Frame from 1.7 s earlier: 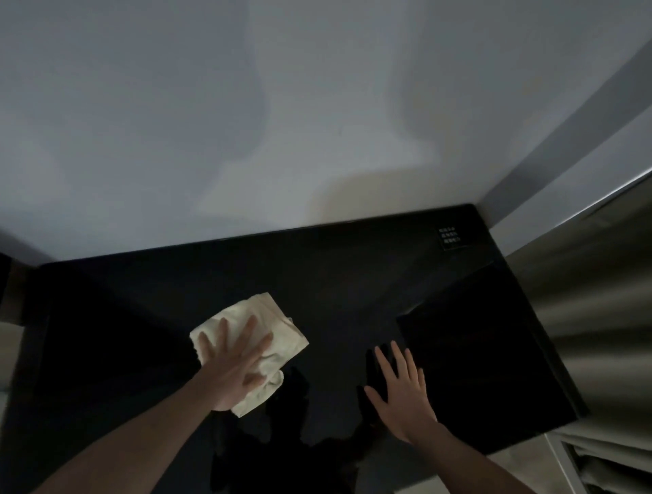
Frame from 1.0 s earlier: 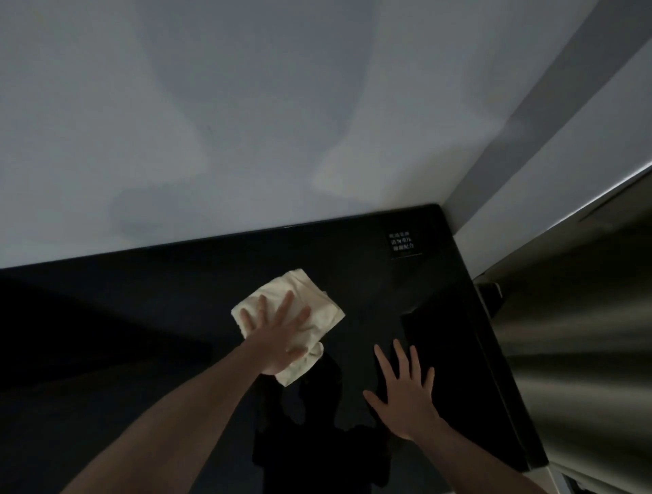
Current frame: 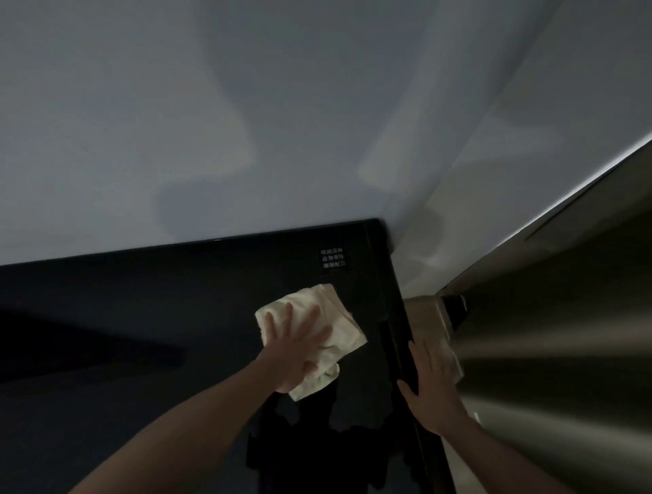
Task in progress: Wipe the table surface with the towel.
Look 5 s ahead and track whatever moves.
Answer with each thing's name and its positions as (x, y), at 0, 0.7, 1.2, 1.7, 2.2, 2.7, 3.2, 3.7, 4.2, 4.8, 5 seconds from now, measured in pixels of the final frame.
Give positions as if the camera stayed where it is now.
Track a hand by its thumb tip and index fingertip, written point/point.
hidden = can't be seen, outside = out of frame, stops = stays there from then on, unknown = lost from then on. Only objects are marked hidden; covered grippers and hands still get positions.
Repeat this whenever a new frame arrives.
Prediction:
cream folded towel: (310, 337) (370, 316) (368, 311) (308, 323) (305, 334) (307, 326) (176, 357) (104, 377) (112, 360) outside outside
left hand: (318, 364)/(332, 324) (341, 328)/(331, 285) (210, 425)/(182, 352) (200, 430)/(184, 351) (196, 428)/(182, 352) (60, 463)/(47, 396) outside outside outside outside outside
right hand: (399, 378)/(413, 341) (387, 334)/(401, 294) (357, 317)/(378, 278) (276, 324)/(305, 291) (272, 339)/(308, 302) (268, 329)/(307, 300) (134, 358)/(187, 328) (67, 376)/(124, 338) (75, 358)/(128, 332) outside outside

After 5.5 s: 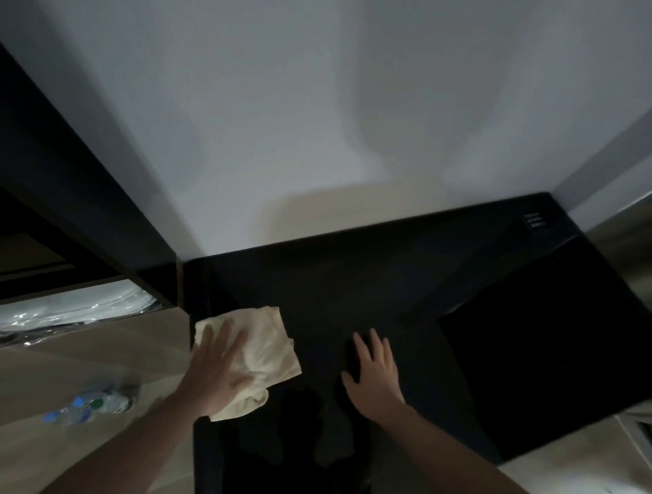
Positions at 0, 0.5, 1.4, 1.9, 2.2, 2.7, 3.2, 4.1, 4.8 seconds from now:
cream folded towel: (246, 356) (244, 331) (262, 316) (356, 306) (424, 290) (429, 294) (469, 276) (590, 245) (575, 225)
left hand: (256, 378)/(242, 330) (255, 338)/(238, 301) (280, 322)/(257, 294) (370, 314)/(350, 286) (436, 298)/(416, 269) (433, 315)/(422, 281) (476, 292)/(461, 264) (592, 261)/(585, 234) (513, 295)/(476, 254)
right hand: (345, 370)/(359, 331) (384, 384)/(395, 338) (425, 364)/(430, 323) (491, 334)/(492, 298) (528, 324)/(524, 290) (538, 320)/(534, 285) (574, 297)/(569, 268) (626, 275)/(623, 248) (554, 226)/(558, 206)

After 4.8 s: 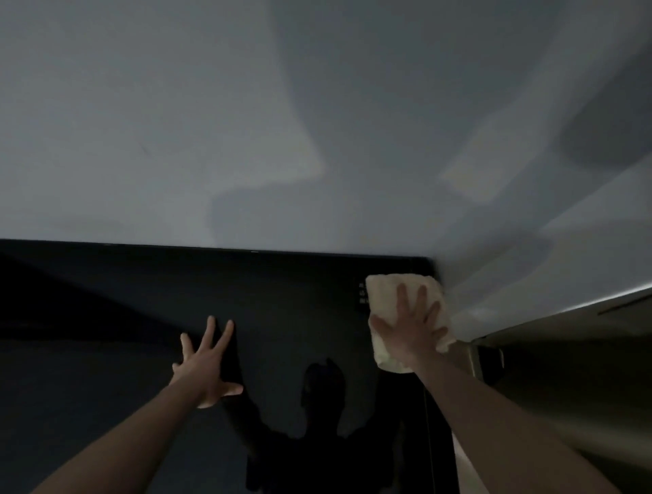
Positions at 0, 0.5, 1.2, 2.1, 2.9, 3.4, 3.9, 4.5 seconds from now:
cream folded towel: (406, 320) (401, 333) (396, 326) (196, 338) (204, 324) (42, 315) outside outside
left hand: (242, 390)/(228, 320) (240, 390)/(232, 315) (238, 390)/(231, 315) (3, 386)/(3, 320) outside outside outside outside
right hand: (372, 312)/(403, 285) (370, 332)/(394, 304) (362, 318)/(391, 294) (159, 332)/(196, 305) (169, 311)/(210, 296) (3, 308)/(49, 288) outside outside/(19, 309)

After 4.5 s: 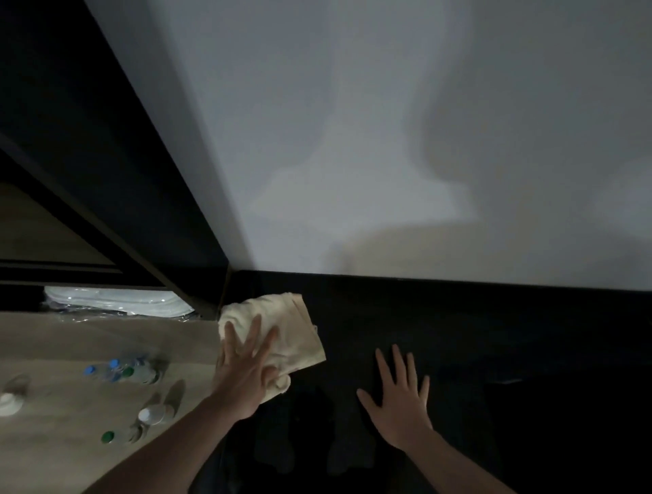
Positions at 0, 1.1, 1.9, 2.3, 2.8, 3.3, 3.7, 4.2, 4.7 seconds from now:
cream folded towel: (269, 340) (353, 319) (431, 319) (431, 316) (530, 320) outside outside outside outside
left hand: (277, 356)/(266, 335) (366, 341)/(359, 307) (359, 371)/(346, 325) (376, 387)/(365, 336) (470, 386)/(460, 330) (605, 404)/(575, 337) (600, 404)/(574, 336) (599, 402)/(575, 331) (604, 404)/(583, 330)
right hand: (359, 387)/(380, 347) (457, 391)/(467, 349) (399, 327)/(409, 287) (391, 323)/(405, 285) (493, 320)/(506, 288) (626, 320)/(634, 293) outside outside outside

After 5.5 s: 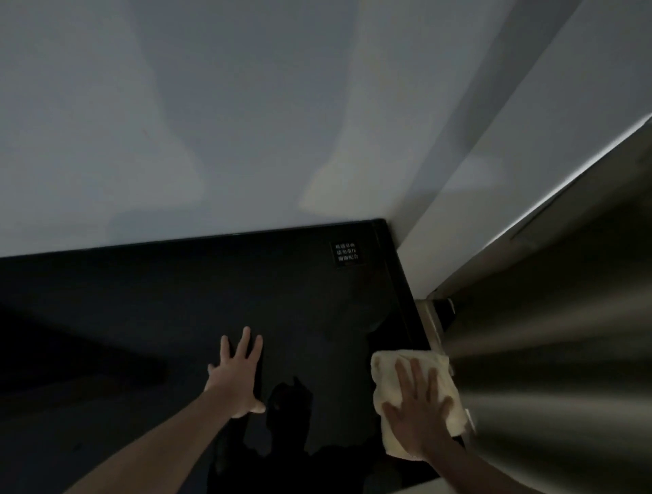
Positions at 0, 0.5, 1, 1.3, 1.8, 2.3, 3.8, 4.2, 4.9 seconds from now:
cream folded towel: (415, 401) (386, 283) (418, 368) (404, 444) (374, 439) (364, 410) outside outside outside
left hand: (263, 409)/(257, 334) (265, 405)/(261, 328) (268, 406)/(261, 333) (226, 444)/(227, 374) (154, 457)/(168, 379) (148, 456)/(166, 377) outside outside outside
right hand: (382, 396)/(405, 361) (362, 288)/(373, 258) (396, 371)/(415, 339) (365, 433)/(396, 403) (330, 426)/(366, 395) (328, 389)/(364, 371) outside/(79, 475) outside outside

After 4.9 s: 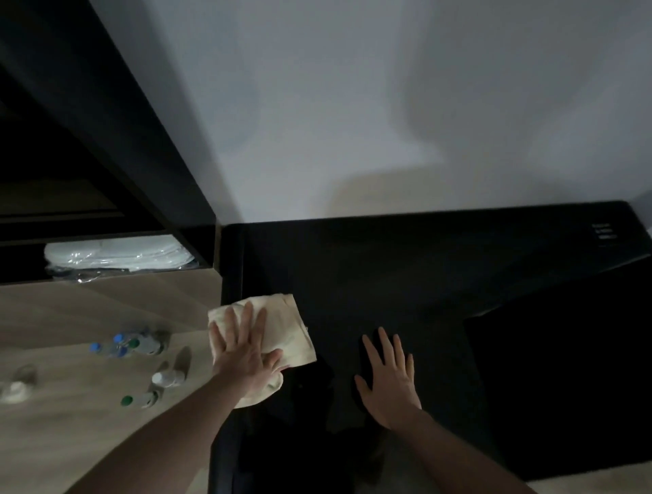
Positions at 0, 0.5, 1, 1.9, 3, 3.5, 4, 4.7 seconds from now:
cream folded towel: (261, 342) (271, 252) (270, 283) (276, 430) (314, 253) (350, 415) (406, 403) (634, 388)
left hand: (281, 344)/(255, 307) (290, 252)/(266, 227) (288, 289)/(266, 257) (290, 470)/(279, 400) (337, 262)/(312, 231) (324, 415)/(338, 390) (298, 400)/(308, 375) (454, 358)/(447, 310)
right hand: (357, 373)/(368, 332) (353, 357)/(368, 313) (356, 359)/(372, 313) (359, 464)/(383, 410) (388, 377)/(403, 335) (346, 447)/(366, 391) (368, 430)/(390, 391) (590, 380)/(615, 364)

